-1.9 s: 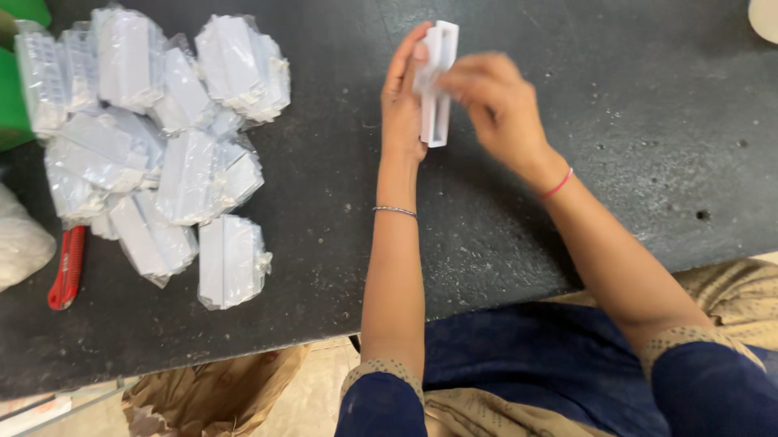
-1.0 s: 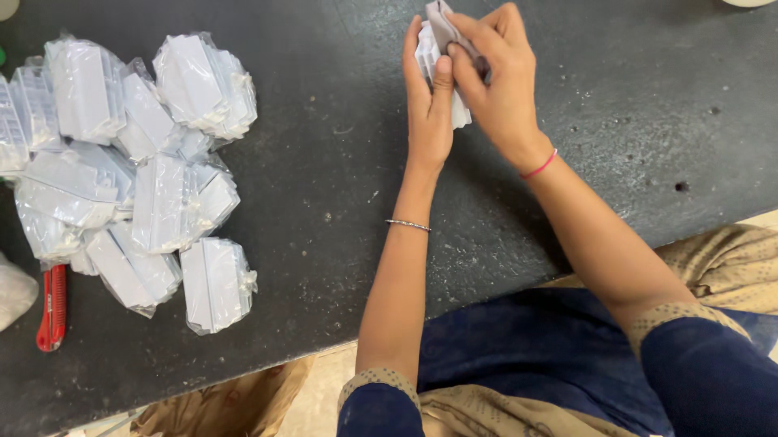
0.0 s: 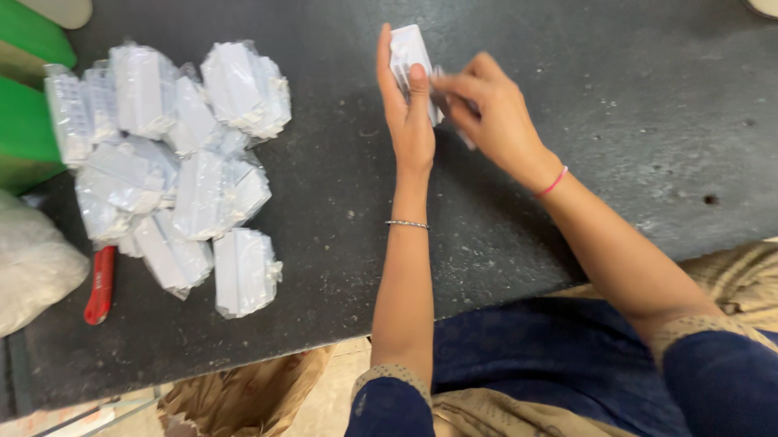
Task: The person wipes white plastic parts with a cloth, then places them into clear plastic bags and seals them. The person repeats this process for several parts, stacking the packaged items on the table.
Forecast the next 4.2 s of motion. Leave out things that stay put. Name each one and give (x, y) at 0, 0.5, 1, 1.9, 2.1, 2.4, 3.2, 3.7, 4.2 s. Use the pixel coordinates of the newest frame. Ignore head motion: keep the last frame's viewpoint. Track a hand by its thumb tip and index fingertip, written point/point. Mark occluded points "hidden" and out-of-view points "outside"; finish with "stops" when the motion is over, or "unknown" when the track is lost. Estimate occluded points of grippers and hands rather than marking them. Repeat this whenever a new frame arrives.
white plastic tray: (415, 70) (387, 84) (401, 102) (403, 105) (405, 104) (409, 104) (419, 101) (376, 98) (382, 91)
small gray cloth: (452, 109) (480, 100) (474, 83) (450, 187) (473, 126) (487, 83) (428, 153) (473, 134) (439, 155)
left hand: (414, 71)/(389, 34) (346, 82)/(352, 50) (368, 74)/(400, 51) (368, 74)/(389, 43) (373, 74)/(393, 43) (377, 76)/(393, 45) (390, 78)/(397, 55) (347, 81)/(343, 51) (344, 74)/(341, 37)
right hand: (450, 103)/(436, 83) (487, 89)/(468, 74) (477, 71)/(463, 46) (459, 179)/(434, 178) (477, 122)/(458, 112) (491, 73)/(481, 58) (463, 137)/(429, 149) (490, 120)/(465, 130) (453, 150)/(421, 128)

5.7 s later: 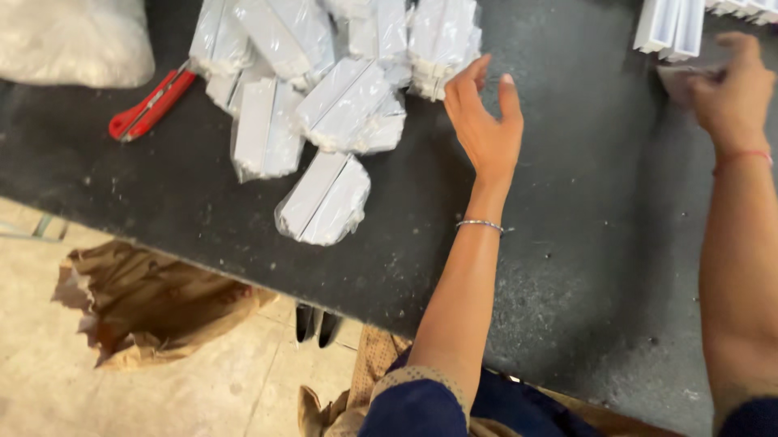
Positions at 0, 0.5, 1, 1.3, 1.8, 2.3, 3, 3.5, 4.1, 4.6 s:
small gray cloth: (683, 83) (688, 181) (712, 182) (722, 187) (774, 200) outside outside stops
clear plastic parts bag: (440, 30) (440, 30) (440, 30) (453, 4) (553, 62) (642, 195) (646, 195) (659, 201) (658, 204) (662, 207)
left hand: (506, 82)/(487, 59) (475, 79)/(431, 44) (452, 30)/outside (455, 13)/outside (495, 82)/(499, 5) (582, 210)/(594, 126) (585, 201)/(603, 153) (588, 200)/(624, 162) (610, 189)/(620, 164) (614, 167)/(608, 164)
right hand: (697, 70)/(718, 38) (698, 170)/(706, 161) (683, 159)/(691, 148) (674, 158)/(682, 147) (685, 160)/(691, 148) (706, 170)/(728, 163) (764, 192)/outside (633, 188)/(642, 176) (636, 186)/(646, 182) (641, 188)/(646, 187)

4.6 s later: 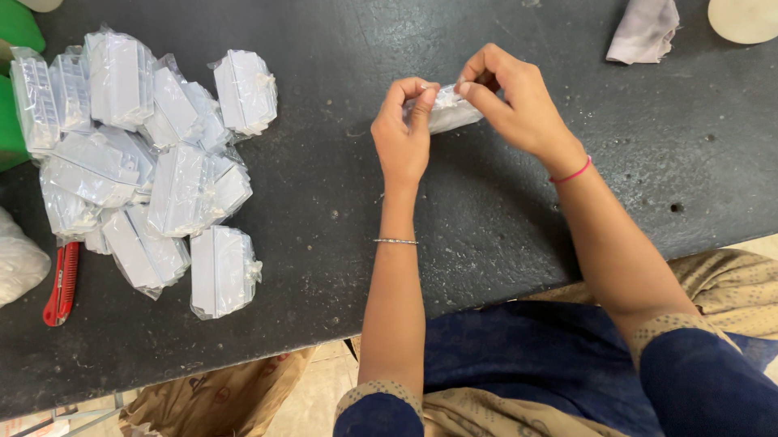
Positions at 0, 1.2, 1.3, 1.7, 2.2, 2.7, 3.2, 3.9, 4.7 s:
clear plastic parts bag: (447, 109) (444, 128) (442, 133) (422, 121) (433, 114) (433, 114) (434, 117) (467, 67) (425, 106)
left hand: (431, 86)/(429, 85) (428, 100)/(427, 89) (431, 104)/(429, 90) (424, 125)/(423, 103) (424, 104)/(418, 102) (422, 104)/(420, 86) (434, 102)/(433, 90) (450, 67)/(446, 62) (393, 87)/(392, 84)
right hand: (464, 88)/(470, 84) (453, 109)/(445, 96) (455, 110)/(444, 96) (447, 114)/(448, 101) (451, 109)/(452, 101) (451, 102)/(452, 93) (441, 115)/(453, 101) (476, 62)/(475, 72) (451, 117)/(457, 86)

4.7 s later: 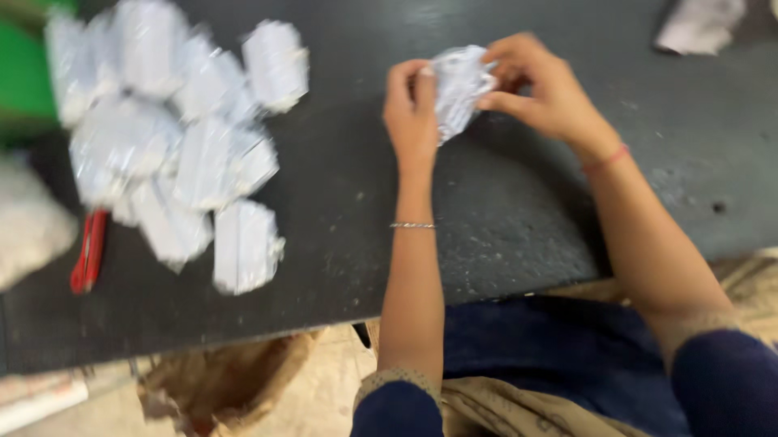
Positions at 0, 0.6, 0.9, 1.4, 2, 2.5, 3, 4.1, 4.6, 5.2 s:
clear plastic parts bag: (458, 91) (445, 102) (455, 112) (448, 113) (460, 94) (461, 72) (467, 56) (462, 60) (469, 62) (458, 90)
left hand: (426, 70)/(425, 67) (432, 69)/(423, 76) (446, 74)/(445, 73) (432, 70)/(434, 76) (463, 84)/(443, 72) (455, 94)/(447, 89) (433, 71)/(424, 70) (434, 68)/(433, 54) (500, 94)/(504, 80) (426, 67)/(438, 81)
right hand: (485, 103)/(494, 71) (486, 103)/(490, 93) (478, 102)/(471, 76) (463, 113)/(460, 97) (488, 68)/(494, 58) (487, 71)/(489, 66) (525, 42)/(528, 39) (489, 72)/(490, 63) (495, 93)/(494, 59) (474, 145)/(460, 56)

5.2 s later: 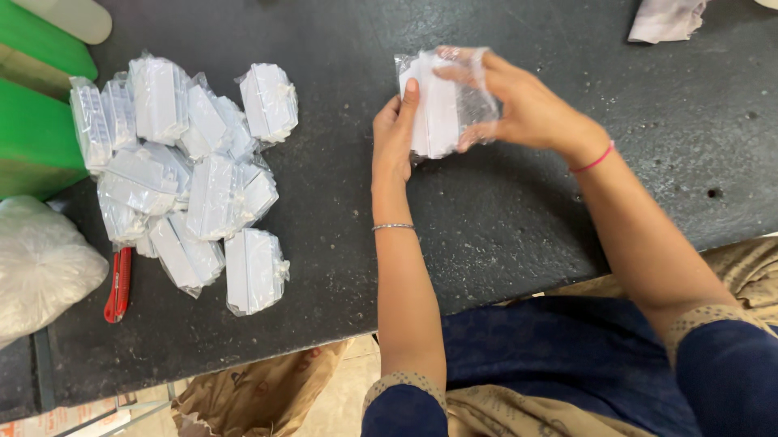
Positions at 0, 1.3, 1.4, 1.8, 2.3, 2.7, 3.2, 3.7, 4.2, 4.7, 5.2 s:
clear plastic parts bag: (442, 103) (388, 81) (376, 81) (414, 78) (451, 95) (459, 110) (451, 114) (455, 99) (480, 63) (360, 51) (394, 57)
white plastic tray: (444, 107) (471, 63) (489, 42) (540, 7) stops
white plastic tray: (417, 107) (370, 104) (361, 106) (392, 99) (428, 98) (439, 117) (423, 125) (431, 102) (461, 63) (489, 43) (492, 35)
left hand: (412, 84)/(427, 95) (346, 89)/(358, 88) (331, 96)/(349, 95) (361, 88)/(381, 80) (403, 77)/(415, 71) (407, 82)/(416, 80) (389, 77)/(400, 87) (393, 76)/(408, 77) (431, 92)/(423, 104) (336, 106)/(335, 120) (357, 101)/(356, 111)
right hand: (461, 154)/(436, 73) (487, 67)/(494, 25) (506, 49)/(525, 2) (539, 42)/(564, 25) (467, 93)/(454, 72) (450, 122)/(446, 73) (454, 136)/(451, 122) (447, 135)/(454, 129) (471, 91)/(476, 97) (514, 45)/(518, 51) (488, 56)/(513, 13)

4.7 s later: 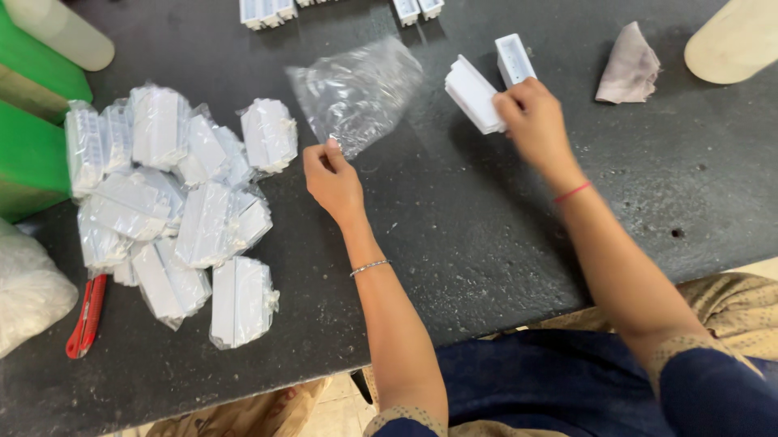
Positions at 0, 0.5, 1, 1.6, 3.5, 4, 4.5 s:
clear plastic parts bag: (356, 93) (389, 101) (431, 131) (461, 134) hidden hidden hidden
clear bag of white parts: (269, 135) (269, 135) (269, 135) (269, 135) hidden (334, 123) (393, 104)
left hand: (331, 142)/(329, 155) (353, 138)/(351, 147) (388, 137)/(381, 136) (371, 136)/(359, 119) unknown
right hand: (497, 98)/(501, 103) (476, 106)/(499, 71) (460, 149)/(451, 109) (460, 131)/(464, 126) (650, 266)/(654, 249) (765, 276)/(748, 264) (716, 97)/(699, 97)

